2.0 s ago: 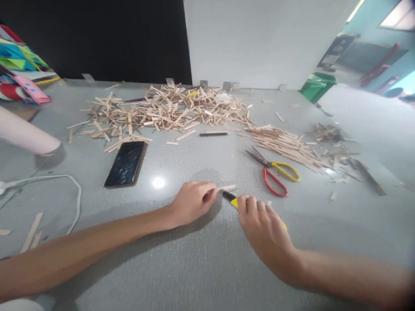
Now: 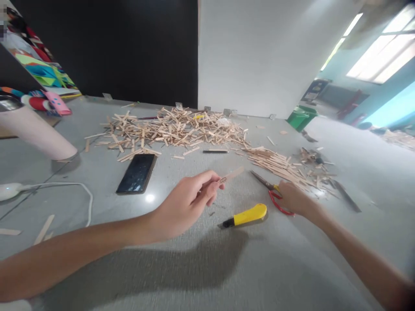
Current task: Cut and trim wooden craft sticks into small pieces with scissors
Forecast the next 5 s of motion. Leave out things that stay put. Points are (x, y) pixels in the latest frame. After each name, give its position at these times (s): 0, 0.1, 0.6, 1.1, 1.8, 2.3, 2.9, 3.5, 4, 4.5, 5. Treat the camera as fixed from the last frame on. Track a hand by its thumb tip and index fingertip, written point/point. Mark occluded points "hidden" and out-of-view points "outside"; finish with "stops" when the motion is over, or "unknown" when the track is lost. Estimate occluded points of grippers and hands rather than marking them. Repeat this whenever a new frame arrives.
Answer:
scissors with red and yellow handles: hidden (273, 188) (257, 208) (253, 228) (255, 231) (253, 232) (251, 232) (252, 232) (253, 228) stops
wooden craft stick: (227, 178) (228, 175) (232, 164) (243, 196) (244, 203) (244, 205) (243, 207) (243, 207) (245, 200) (245, 202) (246, 207)
left hand: (220, 182)/(218, 196) (222, 181)/(218, 196) (226, 172)/(224, 190) (239, 200)/(235, 220) (241, 207)/(241, 228) (242, 211)/(232, 231) (240, 213)/(230, 231) (243, 212)/(233, 233) (245, 204)/(240, 225) (247, 207)/(241, 230) (245, 220)/(242, 241)

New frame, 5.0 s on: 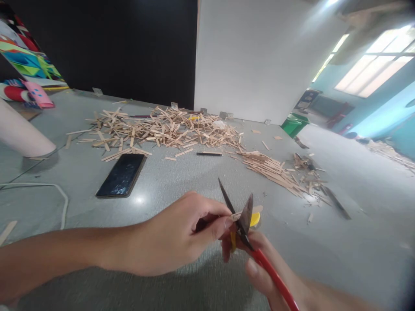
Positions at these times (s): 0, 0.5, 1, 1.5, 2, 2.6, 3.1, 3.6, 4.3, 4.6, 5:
scissors with red and yellow handles: (247, 242) (245, 245) (244, 244) (244, 245) (244, 242) (247, 237) (244, 236) (243, 242) (234, 230) (230, 224) (233, 230)
wooden craft stick: (238, 216) (236, 220) (235, 219) (234, 219) (235, 216) (228, 182) (229, 197) (232, 216) (223, 206) (220, 202) (224, 206)
left hand: (237, 230)/(232, 255) (239, 226)/(238, 259) (233, 228)/(215, 248) (234, 227)/(209, 244) (240, 224)/(220, 249) (227, 188)/(227, 208) (230, 200)/(225, 219) (233, 222)/(232, 251) (221, 214)/(222, 237) (220, 208)/(217, 235) (222, 215)/(220, 240)
right hand: (241, 264)/(221, 245) (235, 257)/(230, 265) (237, 259)/(231, 269) (234, 262)/(233, 269) (242, 259)/(229, 264) (249, 256)/(226, 250) (243, 256)/(225, 246) (236, 270)/(220, 236) (220, 240)/(220, 244) (218, 232)/(216, 239) (225, 238)/(221, 245)

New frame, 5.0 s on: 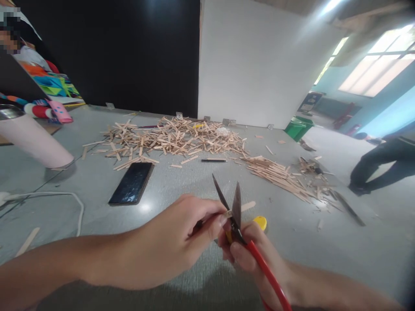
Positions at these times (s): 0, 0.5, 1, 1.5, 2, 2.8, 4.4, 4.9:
scissors with red and yellow handles: (239, 237) (239, 237) (242, 237) (247, 237) (245, 234) (244, 237) (236, 223) (240, 230)
wooden craft stick: (230, 213) (230, 214) (227, 187) (215, 177) (213, 179) (207, 181) (201, 164) (209, 175)
left hand: (228, 221)/(227, 246) (229, 220)/(229, 248) (223, 195)/(222, 220) (206, 187)/(209, 209) (205, 187)/(206, 210) (204, 190)/(192, 222) (198, 166)/(197, 184) (209, 179)/(214, 193)
right hand: (232, 244)/(228, 252) (230, 245)/(229, 257) (238, 261)/(219, 250) (238, 253)/(240, 263) (235, 247)/(253, 264) (230, 244)/(255, 259) (231, 223)/(240, 262) unknown

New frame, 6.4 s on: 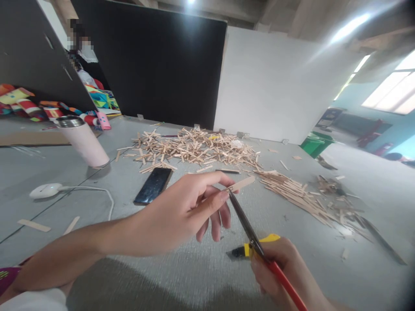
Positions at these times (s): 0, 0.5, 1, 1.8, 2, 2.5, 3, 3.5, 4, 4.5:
left hand: (236, 191)/(241, 197) (236, 191)/(242, 200) (237, 192)/(239, 201) (235, 187)/(239, 194) (237, 183)/(239, 188) (236, 187)/(238, 190) (236, 188)/(240, 192) stops
right hand: (246, 261)/(267, 286) (246, 258)/(267, 284) (246, 260)/(269, 281) (246, 253)/(278, 280) (246, 259)/(270, 281) (245, 258)/(267, 283) (243, 259)/(262, 284) (244, 257)/(268, 284) (247, 262)/(264, 284) (243, 259)/(267, 281)

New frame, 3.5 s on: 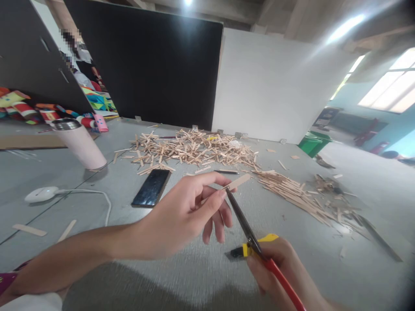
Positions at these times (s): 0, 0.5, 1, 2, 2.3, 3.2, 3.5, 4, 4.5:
wooden craft stick: (228, 187) (229, 189) (229, 188) (224, 190) (223, 190) (213, 196) (211, 200) (206, 207) (208, 206)
left hand: (232, 190)/(237, 193) (232, 189)/(237, 196) (233, 188)/(237, 194) (225, 196)/(234, 206) (226, 194)/(231, 208) (222, 203)/(222, 205) (211, 217)/(216, 211) (229, 196)/(213, 215) (230, 202)/(203, 218)
right hand: (242, 257)/(266, 284) (244, 262)/(262, 285) (241, 259)/(265, 282) (256, 250)/(276, 280) (253, 247)/(267, 277) (245, 252)/(262, 274) (247, 257)/(271, 287) (242, 267)/(274, 280) (246, 263)/(280, 290)

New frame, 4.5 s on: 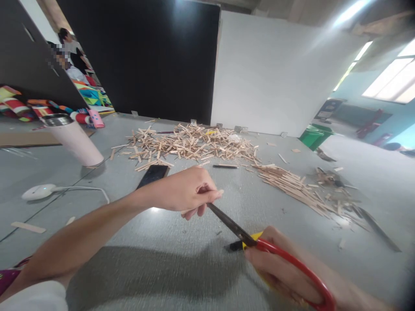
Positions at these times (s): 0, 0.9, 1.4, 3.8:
scissors with red and yellow handles: (251, 242) (251, 241) (252, 233) (257, 253)
wooden craft stick: (206, 201) (217, 197) (212, 170) (219, 188)
left hand: (228, 197)/(201, 214) (204, 204)/(208, 208) (212, 181)/(209, 189) (223, 207)/(230, 189)
right hand: (245, 257)/(279, 284) (240, 246)/(282, 296) (239, 236)/(266, 271) (252, 262)/(275, 286)

